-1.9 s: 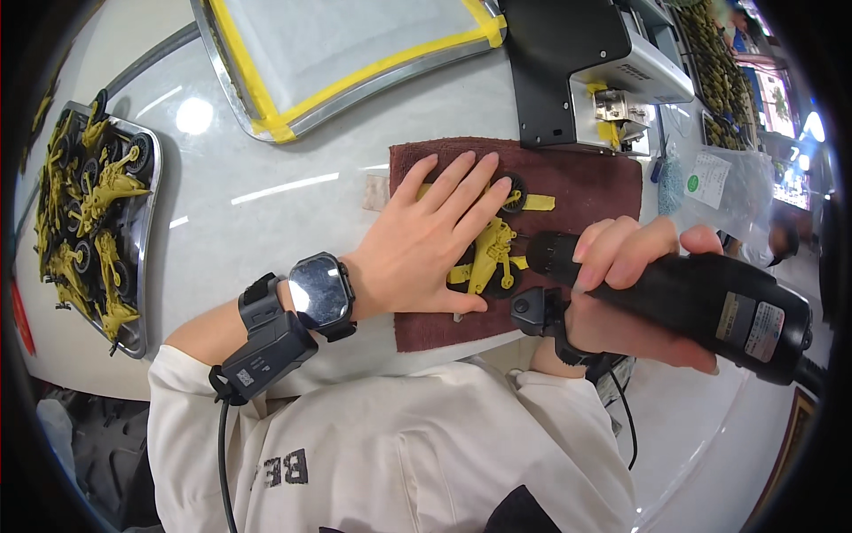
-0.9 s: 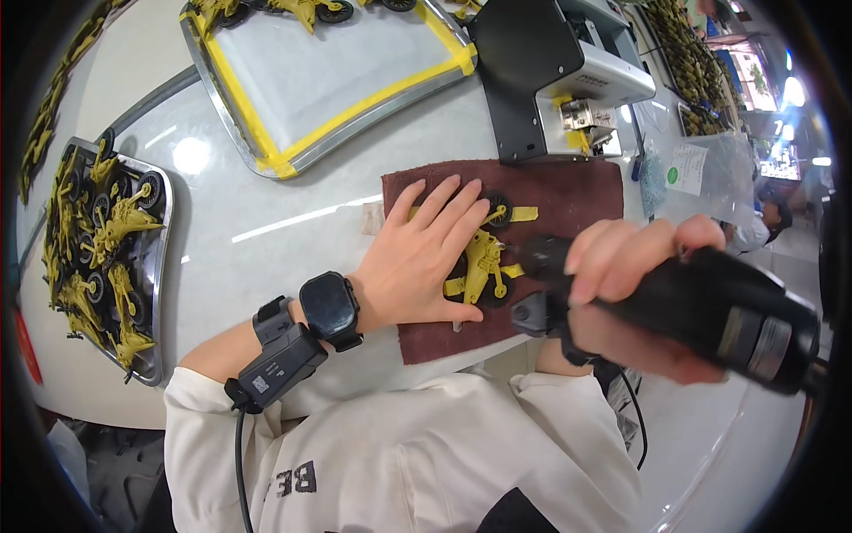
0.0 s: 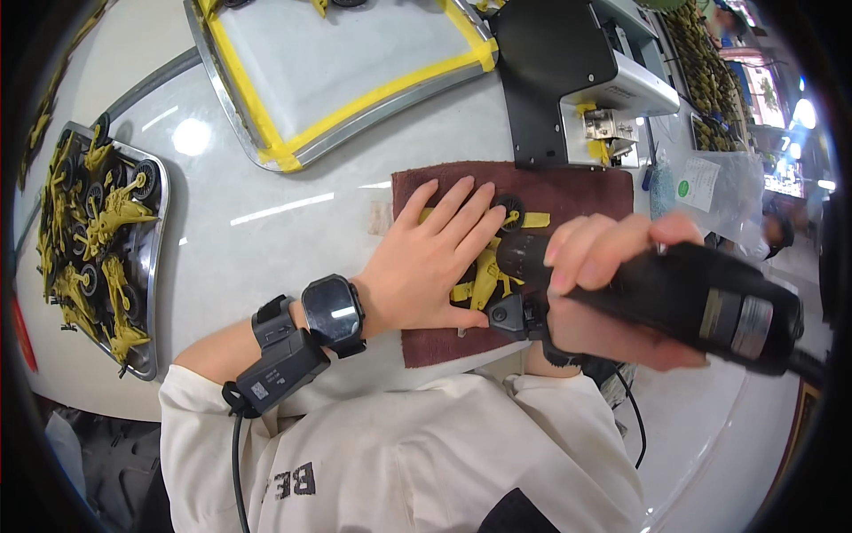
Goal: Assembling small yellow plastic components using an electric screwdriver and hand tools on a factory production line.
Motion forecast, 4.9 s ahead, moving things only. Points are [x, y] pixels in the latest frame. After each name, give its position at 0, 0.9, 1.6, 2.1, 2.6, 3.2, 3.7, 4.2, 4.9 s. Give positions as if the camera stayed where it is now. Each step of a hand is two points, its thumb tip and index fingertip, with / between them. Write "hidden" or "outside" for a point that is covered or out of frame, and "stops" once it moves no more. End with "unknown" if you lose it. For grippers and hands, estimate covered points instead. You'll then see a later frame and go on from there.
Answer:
black electric screwdriver: [666, 293] [736, 193] [710, 227] [686, 237] [707, 270] [693, 325] [652, 380] [648, 380] [681, 399]
yellow toy motorcycle: [485, 269] [497, 267] [497, 268] [498, 270] [496, 261] [502, 273] [502, 269] [501, 265] [503, 273]
right hand: [694, 395]/[672, 215] [806, 290]/[786, 157] [779, 278]/[727, 155] [731, 306]/[686, 154] [731, 365]/[732, 227] [722, 398]/[729, 240] [659, 459]/[686, 319] [620, 458]/[656, 328] [680, 478]/[734, 334]

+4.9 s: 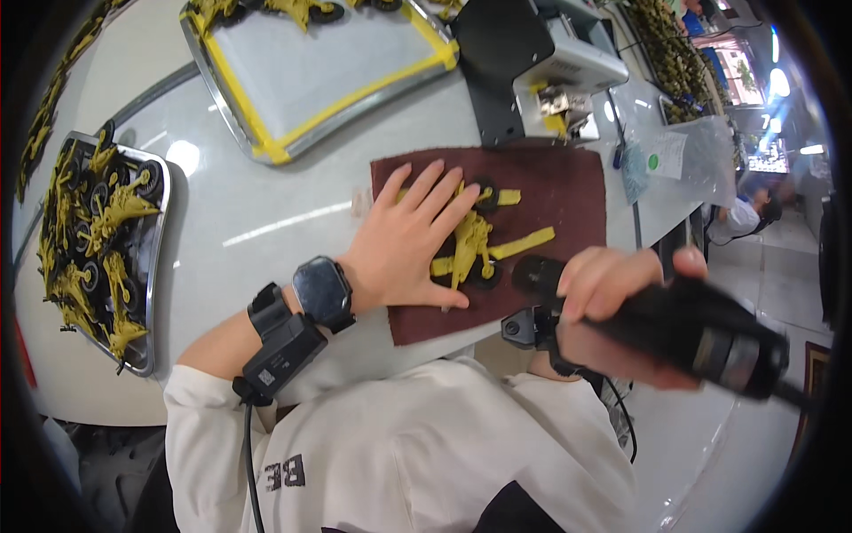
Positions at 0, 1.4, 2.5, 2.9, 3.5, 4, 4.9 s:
black electric screwdriver: [659, 320] [637, 198] [647, 197] [724, 178] [672, 254] [631, 215] [666, 213]
yellow toy motorcycle: [470, 241] [451, 221] [74, 218] stops
yellow toy motorcycle: [296, 9] [296, 9] [271, 6] [453, 200] [462, 216] stops
left hand: [462, 296]/[475, 187] [426, 272]/[447, 167] [262, 44]/[292, 6] [435, 267]/[462, 203] [454, 275]/[459, 179] [458, 282]/[460, 184] [462, 283]/[463, 182]
right hand: [686, 411]/[693, 239] [603, 170]/[645, 147] [616, 175]/[641, 151] [722, 151]/[732, 121] [657, 273]/[676, 163] [617, 222]/[643, 140] [662, 214]/[688, 148]

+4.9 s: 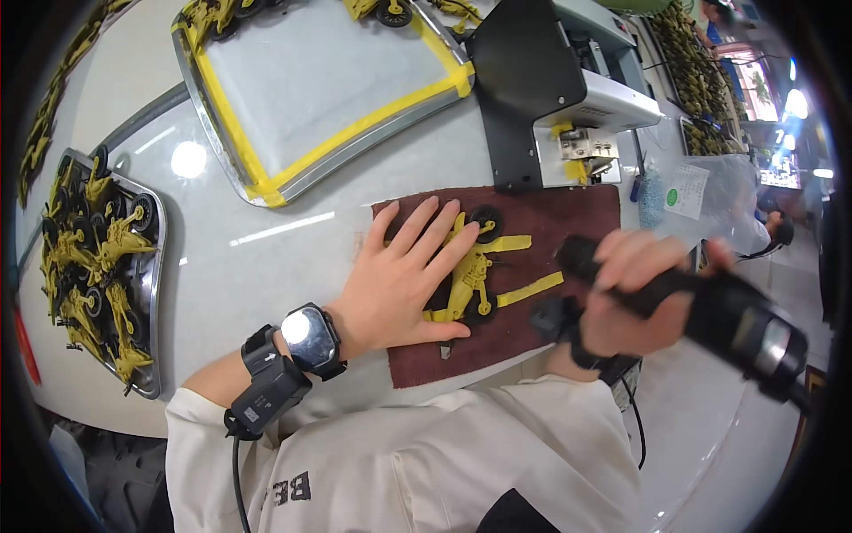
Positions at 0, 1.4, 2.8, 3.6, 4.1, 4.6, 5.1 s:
black electric screwdriver: [686, 306] [655, 303] [658, 210] [684, 318] [636, 376] [628, 367] [626, 374]
right hand: [681, 315]/[723, 229] [611, 286]/[655, 208] [576, 195]/[613, 143] [682, 315]/[703, 239] [606, 399]/[656, 298] [605, 392]/[653, 293] [537, 382]/[627, 314]

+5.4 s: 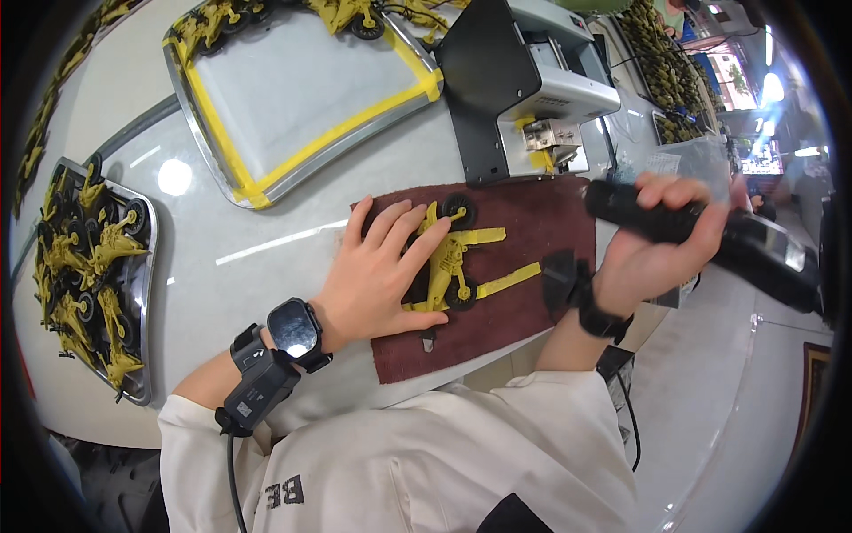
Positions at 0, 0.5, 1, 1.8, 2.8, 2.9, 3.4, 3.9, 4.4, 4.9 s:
black electric screwdriver: [706, 233] [647, 288] [691, 156] [624, 328] [702, 194] [706, 169] [672, 153] [679, 176] [691, 193] [646, 125]
right hand: [724, 211]/[719, 164] [641, 297]/[666, 206] [687, 111]/[703, 103] [621, 365]/[655, 235] [697, 162]/[712, 132] [692, 132]/[707, 107] [656, 123]/[656, 107] [676, 138]/[687, 117] [682, 160]/[687, 126] [663, 76]/[648, 64]

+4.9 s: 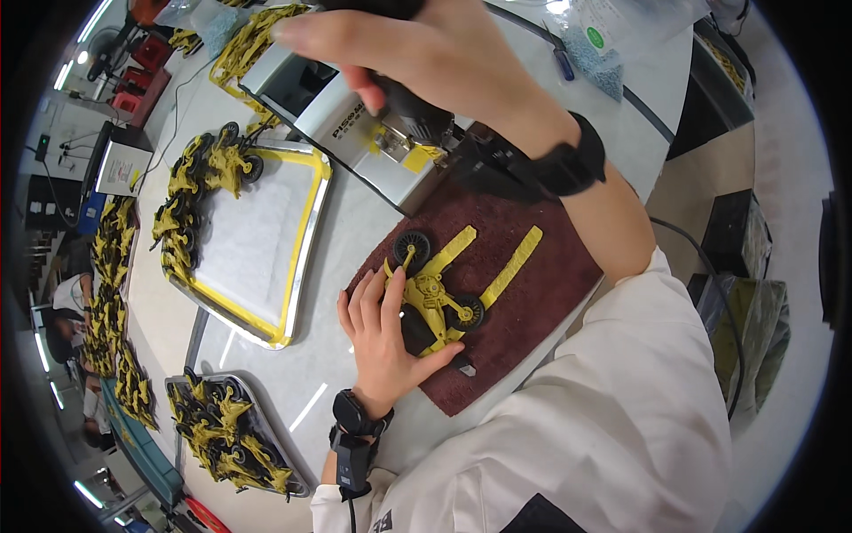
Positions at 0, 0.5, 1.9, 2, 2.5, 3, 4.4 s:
black electric screwdriver: [386, 60] [431, 45] [291, 26] [226, 66] [469, 11] [182, 211] [281, 191]
blue-handled manual screwdriver: [560, 57] [560, 57] [560, 57] [560, 57] [560, 57] [560, 57] [520, 160]
left hand: [461, 344]/[402, 273] [463, 346]/[402, 273] [460, 346]/[400, 274] [461, 346]/[402, 272] [463, 345]/[403, 272] [427, 366]/[355, 296] [327, 271]/[305, 252]
right hand: [278, 40]/[309, 14] [320, 3]/outside [310, 142]/[334, 127] [263, 167]/[304, 146] outside [225, 269]/[219, 209] [535, 169]/[522, 157]

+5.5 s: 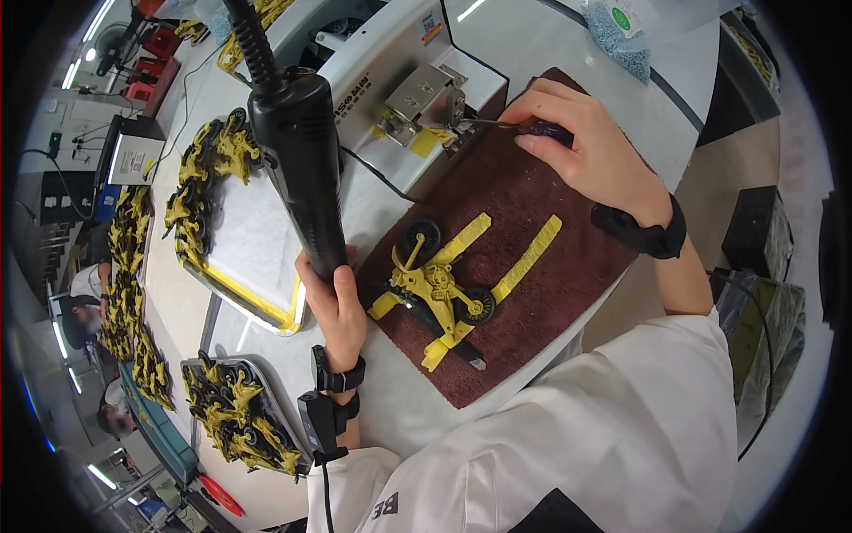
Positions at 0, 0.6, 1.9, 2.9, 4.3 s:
black electric screwdriver: [304, 173] [304, 174] [306, 173] [321, 153] [321, 153]
blue-handled manual screwdriver: [526, 128] [531, 142] [524, 146] [491, 148] [488, 159]
left hand: [337, 262]/[329, 244] [342, 264]/[319, 241] [343, 264]/[318, 240] [298, 288]/[237, 224] [293, 30]/outside
right hand: [530, 139]/[514, 121] [537, 152]/[523, 135] [535, 154]/[520, 139] [538, 192]/[530, 168] [509, 185]/[522, 185]

